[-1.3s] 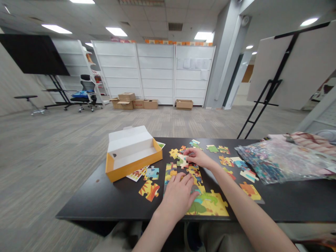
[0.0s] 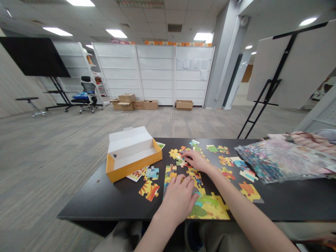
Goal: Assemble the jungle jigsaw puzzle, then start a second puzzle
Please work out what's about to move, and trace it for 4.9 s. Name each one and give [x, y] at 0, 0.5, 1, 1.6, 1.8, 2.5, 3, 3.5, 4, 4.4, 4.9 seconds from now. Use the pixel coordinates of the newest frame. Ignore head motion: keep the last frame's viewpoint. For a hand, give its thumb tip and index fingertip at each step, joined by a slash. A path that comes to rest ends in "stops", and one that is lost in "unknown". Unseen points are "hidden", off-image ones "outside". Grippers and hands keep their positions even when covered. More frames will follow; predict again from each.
green treetop puzzle piece: [197, 148] [197, 148] [197, 148] [197, 148] [197, 148] [197, 149] [199, 150] [196, 148] [177, 160] [173, 158] [172, 160]
left hand: [199, 194]/[196, 182] [198, 195]/[195, 183] [200, 196]/[196, 185] [201, 196]/[197, 185] [199, 194]/[196, 183] [198, 194]/[195, 182] [198, 194]/[195, 183] [198, 194]/[196, 184] [165, 166]/[169, 164] [165, 171]/[170, 164] [167, 173]/[172, 167]
right hand: [185, 158]/[181, 159] [182, 167]/[181, 161] [184, 169]/[181, 163] [182, 162]/[178, 159] [184, 159]/[181, 156] [198, 152]/[199, 148] [199, 154]/[200, 150] [196, 148]/[198, 147] [180, 158]/[182, 155] [177, 159]/[175, 154] [179, 159]/[175, 156]

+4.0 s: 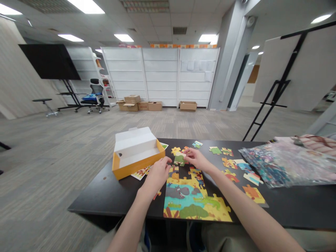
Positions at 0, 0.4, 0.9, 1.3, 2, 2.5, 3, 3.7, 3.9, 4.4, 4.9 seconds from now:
white, green and red puzzle piece: [181, 155] [182, 156] [183, 157] [183, 158] [186, 160] [184, 161] [182, 161] [184, 161] stops
orange and yellow lion body puzzle piece: [158, 194] [158, 194] [158, 194] [158, 194] [158, 194] [158, 194] [158, 194] [154, 190] [155, 189] [168, 179] [189, 163]
left hand: [168, 166]/[171, 164] [168, 171]/[173, 164] [170, 173]/[175, 167] [175, 173]/[176, 165] [176, 173]/[177, 165] [176, 173]/[177, 165] [177, 173]/[177, 165] [152, 189]/[149, 183] [152, 194]/[148, 183] [161, 187]/[163, 174] [185, 180]/[187, 165]
right hand: [182, 158]/[184, 156] [180, 159]/[178, 155] [182, 159]/[178, 156] [184, 165]/[186, 163] [187, 165]/[188, 158] [186, 166]/[184, 160] [184, 166]/[181, 162] [190, 158]/[189, 159] [191, 158]/[189, 159] [184, 158]/[183, 159] [187, 161]/[187, 159]

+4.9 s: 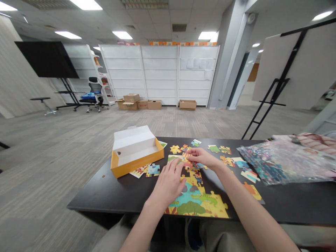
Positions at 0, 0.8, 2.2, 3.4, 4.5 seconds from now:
orange and yellow lion body puzzle piece: [186, 160] [200, 158] [211, 168] [228, 198] [228, 202]
left hand: [184, 178]/[185, 163] [185, 182]/[181, 170] [205, 168]/[200, 166] [219, 214]/[216, 197] [222, 211]/[224, 210]
right hand: [186, 159]/[185, 157] [200, 154]/[198, 154] [213, 162]/[208, 160] [218, 188]/[219, 185] [233, 175]/[235, 174]

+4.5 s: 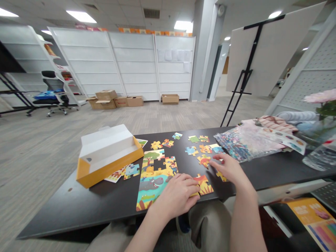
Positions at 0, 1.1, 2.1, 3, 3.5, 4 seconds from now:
lion face puzzle piece: [204, 161] [195, 170] stops
orange and yellow corner puzzle piece: [222, 176] [222, 176] [224, 172] [219, 174] [214, 180] [211, 186]
left hand: [200, 197]/[202, 195] [199, 197]/[198, 195] [210, 198]/[201, 179] [207, 192]/[201, 174] [207, 194]/[205, 179] [206, 195]/[209, 188]
right hand: [210, 161]/[212, 160] [194, 167]/[197, 164] [222, 175]/[224, 166] [216, 177]/[216, 167] [210, 176]/[213, 173] [221, 162]/[221, 159]

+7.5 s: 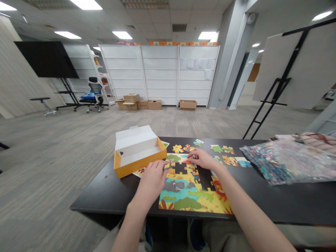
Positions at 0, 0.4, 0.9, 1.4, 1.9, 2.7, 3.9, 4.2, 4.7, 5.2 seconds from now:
light blue puzzle piece: [157, 170] [158, 170] [163, 167] [188, 154] [198, 154] [202, 168] [200, 159] stops
left hand: [166, 170]/[168, 165] [152, 176]/[155, 167] [161, 170]/[161, 164] [187, 167]/[184, 164] [192, 182]/[189, 174] stops
right hand: [189, 158]/[188, 159] [191, 152]/[189, 152] [189, 153]/[187, 152] [189, 155]/[188, 151] [197, 155]/[196, 152] [200, 169]/[202, 164] [198, 157]/[201, 156] [198, 157]/[200, 155] [199, 157]/[200, 155] [203, 162]/[201, 155]

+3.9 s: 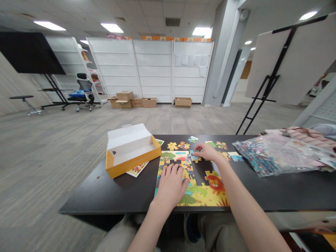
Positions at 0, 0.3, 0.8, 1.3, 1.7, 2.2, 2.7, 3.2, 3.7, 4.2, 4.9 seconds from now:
light blue puzzle piece: [195, 155] [194, 155] [195, 156] [194, 155] [195, 154] [200, 161] [202, 162] [202, 162] [202, 162] [202, 162] hidden
blue and yellow puzzle piece: hidden hidden hidden hidden hidden [207, 159] [206, 155] [209, 150] [201, 150] [194, 158] [185, 162]
left hand: [187, 179]/[184, 171] [187, 179]/[184, 171] [186, 179]/[184, 171] [186, 178]/[184, 171] [187, 178]/[184, 171] [186, 178]/[184, 171] [186, 178]/[184, 171] [187, 178]/[184, 171] [187, 178]/[184, 172] [186, 178]/[184, 171] [179, 162]/[178, 158]
right hand: [193, 154]/[195, 152] [192, 154]/[194, 152] [194, 154]/[195, 152] [197, 158]/[195, 152] [198, 162]/[193, 151] [206, 168]/[197, 157] [210, 162]/[206, 152] [211, 154]/[210, 149] [203, 146]/[204, 145] [197, 151]/[197, 150] [196, 165]/[194, 161]

